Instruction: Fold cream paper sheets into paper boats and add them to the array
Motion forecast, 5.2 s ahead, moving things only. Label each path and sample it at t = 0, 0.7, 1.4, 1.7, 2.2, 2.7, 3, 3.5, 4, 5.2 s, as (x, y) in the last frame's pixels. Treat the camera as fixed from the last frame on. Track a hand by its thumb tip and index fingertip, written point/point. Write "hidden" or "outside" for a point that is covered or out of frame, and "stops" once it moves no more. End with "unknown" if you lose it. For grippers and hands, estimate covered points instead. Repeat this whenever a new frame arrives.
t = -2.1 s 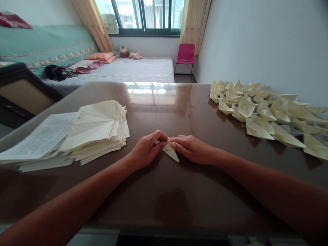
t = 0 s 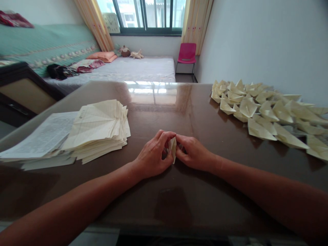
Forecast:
left hand: (171, 153)/(177, 137) (171, 152)/(181, 133) (168, 148)/(176, 131) (168, 147)/(177, 131) (166, 147)/(168, 145) (167, 153)/(168, 153) (166, 153)/(171, 151) (168, 154)/(168, 153) (172, 154)/(175, 151) (170, 156)/(169, 155)
right hand: (176, 150)/(172, 148) (176, 147)/(167, 136) (177, 146)/(172, 140) (178, 145)/(173, 142) (180, 146)/(176, 145) (183, 149)/(177, 151) (184, 150)/(177, 152) (182, 148)/(169, 147) (183, 147)/(168, 147) (180, 155)/(172, 150)

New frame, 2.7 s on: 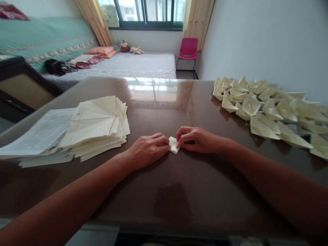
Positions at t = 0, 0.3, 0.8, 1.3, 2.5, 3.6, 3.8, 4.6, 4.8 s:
left hand: (167, 151)/(168, 151) (166, 151)/(171, 149) (168, 153)/(168, 151) (172, 152)/(175, 149) (170, 155)/(169, 153) (170, 153)/(166, 153) (170, 153)/(166, 151) (170, 151)/(173, 147) (171, 149)/(173, 146)
right hand: (184, 148)/(178, 150) (185, 148)/(177, 151) (183, 147)/(169, 146) (183, 146)/(168, 145) (180, 154)/(172, 148) (179, 151)/(171, 143) (179, 150)/(172, 143) (177, 153)/(173, 146) (176, 148)/(174, 145)

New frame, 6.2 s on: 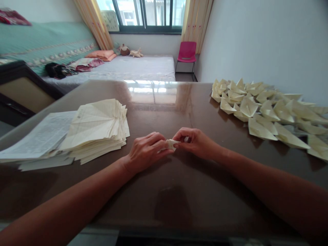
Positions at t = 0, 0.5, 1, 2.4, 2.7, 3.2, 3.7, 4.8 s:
cream paper boat: (172, 144) (171, 146) (172, 145) (167, 126) (164, 122) (169, 127) (170, 127) (173, 122)
left hand: (171, 152)/(168, 147) (169, 146)/(171, 143) (169, 142)/(170, 142) (155, 126)/(154, 129) (154, 124)/(152, 127) (156, 127)/(154, 129) (167, 135)/(163, 130) (169, 124)/(167, 126)
right hand: (174, 146)/(174, 146) (176, 145)/(174, 146) (176, 142)/(178, 145) (169, 133)/(170, 120) (169, 125)/(169, 123) (171, 129)/(173, 127) (172, 126)/(172, 123) (172, 123)/(174, 128)

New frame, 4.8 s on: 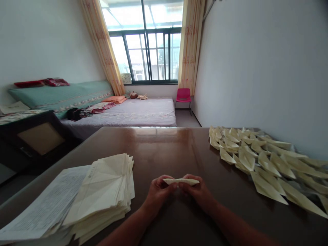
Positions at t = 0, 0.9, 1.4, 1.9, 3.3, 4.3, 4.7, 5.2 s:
cream paper boat: (180, 182) (181, 184) (182, 188) (178, 184) (179, 182) (181, 184) (183, 180) (229, 139)
left hand: (178, 186)/(175, 185) (177, 184)/(175, 192) (180, 187)/(172, 196) (177, 184)/(171, 193) (175, 180)/(178, 183) (179, 186)/(180, 181) (174, 178)/(172, 167) (173, 176)/(174, 172)
right hand: (180, 185)/(182, 188) (180, 186)/(182, 195) (181, 186)/(180, 192) (183, 181)/(184, 198) (185, 180)/(184, 179) (180, 186)/(180, 186) (182, 180)/(182, 181) (219, 139)/(220, 142)

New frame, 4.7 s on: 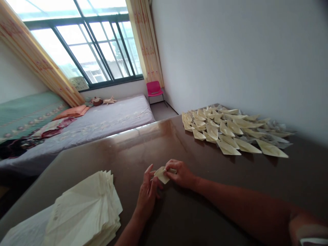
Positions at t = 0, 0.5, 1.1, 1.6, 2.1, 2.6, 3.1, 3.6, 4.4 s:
cream paper boat: (162, 175) (194, 121) hidden hidden hidden hidden hidden (192, 126) (192, 126)
cream paper sheet: (77, 208) (77, 208) (77, 208) (77, 208) (76, 221) (75, 215) (155, 170) (160, 167) (160, 165)
left hand: (156, 175)/(153, 166) (155, 174)/(157, 169) (159, 178)/(165, 178) (113, 226)/(120, 203) outside/(91, 218) (82, 208)/(86, 210) (166, 184)/(168, 179) (154, 183)/(157, 177) (151, 175)/(154, 171)
right hand: (166, 173)/(166, 174) (189, 124)/(191, 126) (183, 134)/(180, 130) (172, 174)/(166, 167) (173, 174)/(167, 167) (173, 174)/(167, 168) (173, 174)/(162, 170) (173, 169)/(176, 173) (171, 163)/(167, 161)

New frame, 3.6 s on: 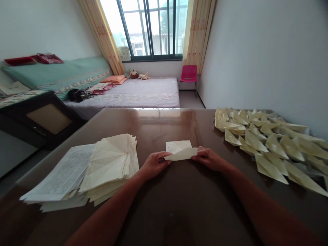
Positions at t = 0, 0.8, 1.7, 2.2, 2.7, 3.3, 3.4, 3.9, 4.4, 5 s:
left hand: (170, 162)/(173, 158) (168, 154)/(171, 152) (181, 169)/(185, 158) (181, 169)/(184, 159) (177, 165)/(179, 159) (171, 159)/(174, 156) (170, 159)/(173, 155) (175, 164)/(178, 161) (173, 163)/(178, 162) (171, 157)/(170, 141)
right hand: (192, 159)/(193, 164) (190, 152)/(186, 149) (190, 151)/(185, 148) (187, 159)/(183, 158) (188, 159)/(190, 159) (192, 155)/(189, 154) (191, 155)/(191, 155) (186, 168)/(181, 164) (191, 161)/(186, 161) (189, 150)/(192, 156)

